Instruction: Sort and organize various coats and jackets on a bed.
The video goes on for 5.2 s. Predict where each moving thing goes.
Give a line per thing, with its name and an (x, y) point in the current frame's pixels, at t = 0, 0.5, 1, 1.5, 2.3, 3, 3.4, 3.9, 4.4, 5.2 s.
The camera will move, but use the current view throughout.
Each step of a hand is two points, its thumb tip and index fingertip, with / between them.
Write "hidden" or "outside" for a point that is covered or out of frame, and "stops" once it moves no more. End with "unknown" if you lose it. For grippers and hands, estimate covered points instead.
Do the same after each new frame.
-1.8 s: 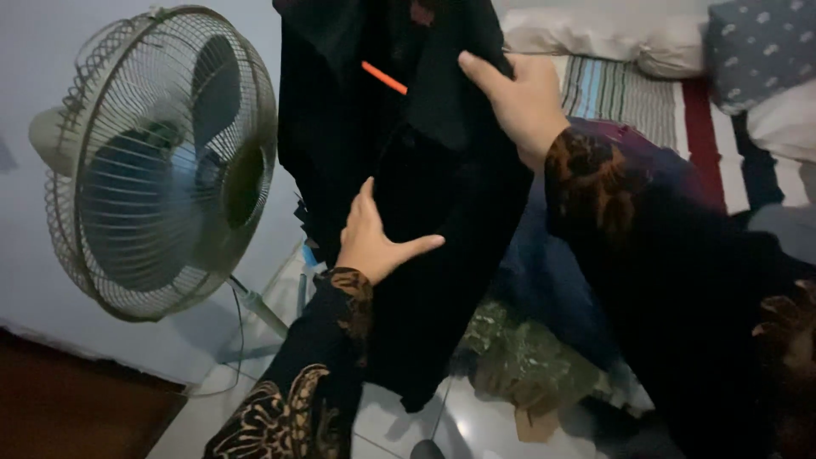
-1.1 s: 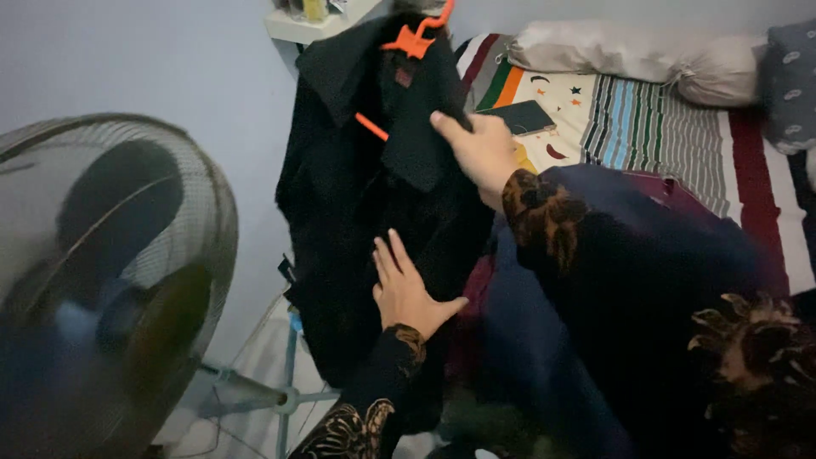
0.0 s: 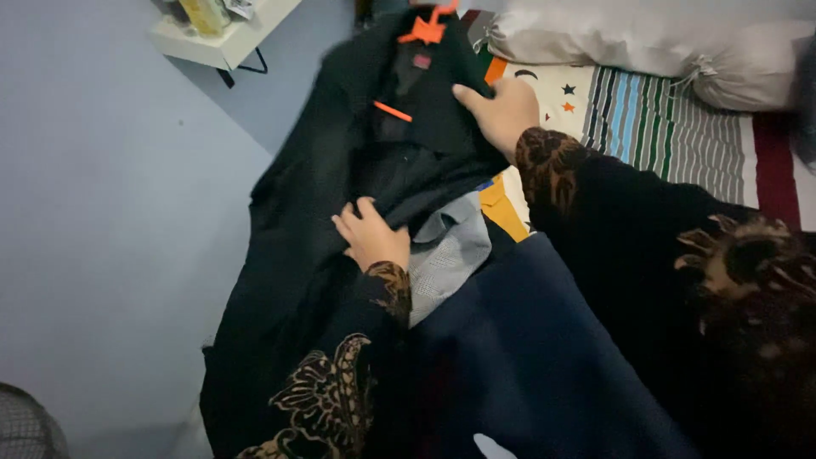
black jacket on orange hanger: (329, 229) (361, 276) (369, 285) (369, 285) (369, 285) hidden hidden hidden hidden hidden
left hand: (401, 232)/(367, 200) (438, 317)/(389, 280) (471, 366)/(435, 307) outside outside outside outside outside outside outside
right hand: (457, 92)/(484, 108) (491, 262)/(506, 223) (535, 346)/(555, 294) outside outside outside outside outside outside outside

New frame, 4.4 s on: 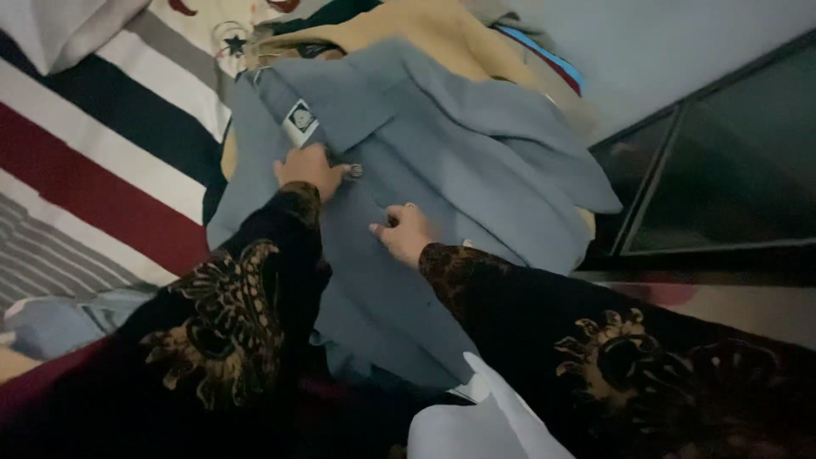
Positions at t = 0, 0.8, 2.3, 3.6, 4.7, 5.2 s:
grey-blue buttoned coat: (427, 217) (423, 220) (424, 223) (423, 227) (425, 238) (424, 241)
left hand: (344, 164)/(327, 157) (369, 158)/(362, 164) (375, 188)/(368, 187) (377, 195)/(368, 198) (378, 191)/(366, 199) (367, 192)/(370, 201)
right hand: (375, 228)/(389, 227) (402, 210)/(410, 201) (379, 208)/(388, 197) (389, 199)/(402, 210) (366, 228)/(395, 231) (369, 244)/(382, 229)

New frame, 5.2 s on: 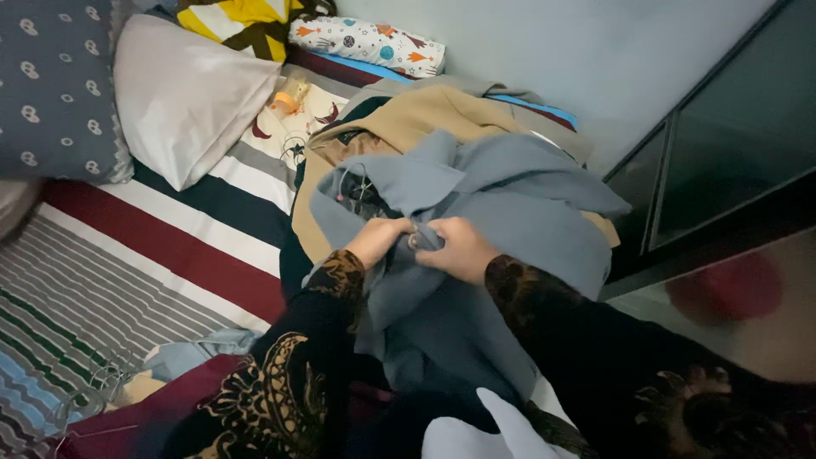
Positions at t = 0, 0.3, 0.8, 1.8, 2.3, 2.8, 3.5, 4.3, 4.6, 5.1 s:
grey-blue buttoned coat: (465, 261) (465, 262) (464, 260) (466, 266) (465, 269) (469, 269) (492, 299) outside outside outside
left hand: (410, 225)/(414, 234) (417, 221)/(417, 231) (408, 235)/(414, 239) (340, 228)/(295, 228) (379, 251)/(352, 256) (385, 244)/(359, 248) (418, 231)/(378, 252) (454, 398)/(446, 412) outside outside
right hand: (417, 255)/(425, 245) (425, 243)/(424, 241) (424, 236)/(421, 236) (463, 239)/(455, 241) (461, 248)/(460, 254) (469, 258)/(471, 252) (508, 157)/(484, 103) (743, 447)/(721, 409) outside outside

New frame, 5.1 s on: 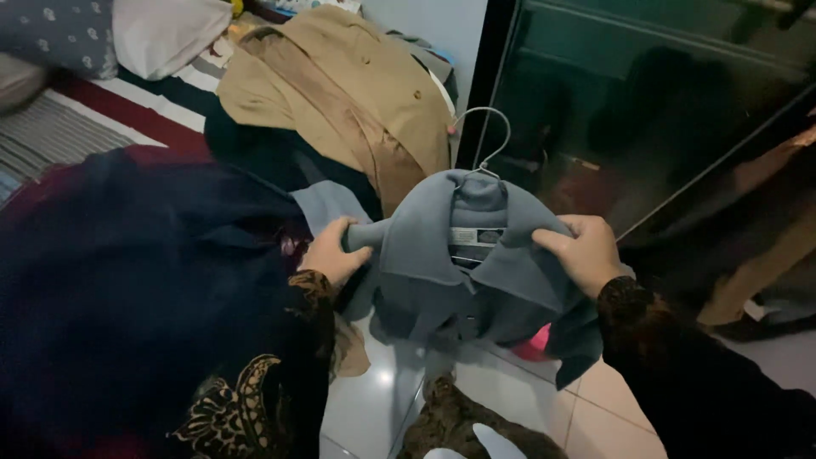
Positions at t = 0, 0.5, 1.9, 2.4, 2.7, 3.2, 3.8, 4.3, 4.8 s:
grey-blue buttoned coat: (465, 293) (436, 311) outside outside outside outside outside outside outside
left hand: (370, 251)/(356, 222) (287, 280)/(263, 282) outside outside outside unknown
right hand: (537, 235)/(536, 233) (480, 207)/(479, 197) outside outside outside outside outside outside outside

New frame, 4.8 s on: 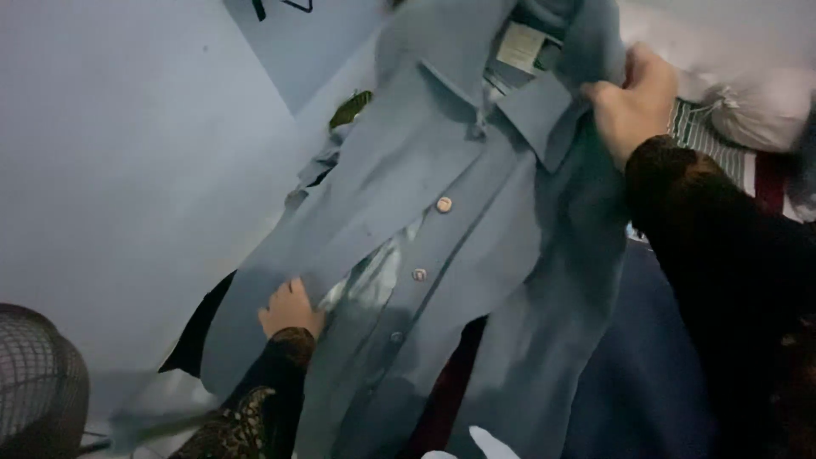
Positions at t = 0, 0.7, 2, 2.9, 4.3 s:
grey-blue buttoned coat: (427, 255) (430, 268) (424, 280) (389, 272) hidden
left hand: (327, 308)/(295, 279) (300, 256)/(294, 270) (392, 354)/(385, 313) (326, 359)/(343, 360) outside
right hand: (592, 92)/(605, 74) (568, 136)/(581, 132) (517, 354)/(572, 382) (490, 404)/(481, 408) outside

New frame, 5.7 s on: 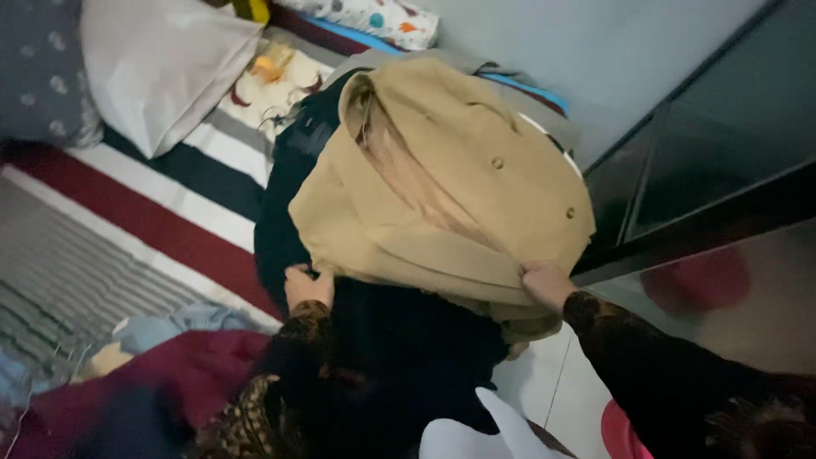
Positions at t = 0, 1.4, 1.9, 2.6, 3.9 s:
tan blazer: (440, 198) (488, 177) (484, 254) (514, 448) (450, 425)
left hand: (330, 268)/(305, 269) (358, 147)/(354, 144) (379, 190)/(368, 185) (350, 249)/(336, 254) outside
right hand: (529, 280)/(523, 283) (519, 242)/(521, 236) (380, 173)/(368, 149) (474, 140)/(466, 128) (491, 325)/(485, 296)

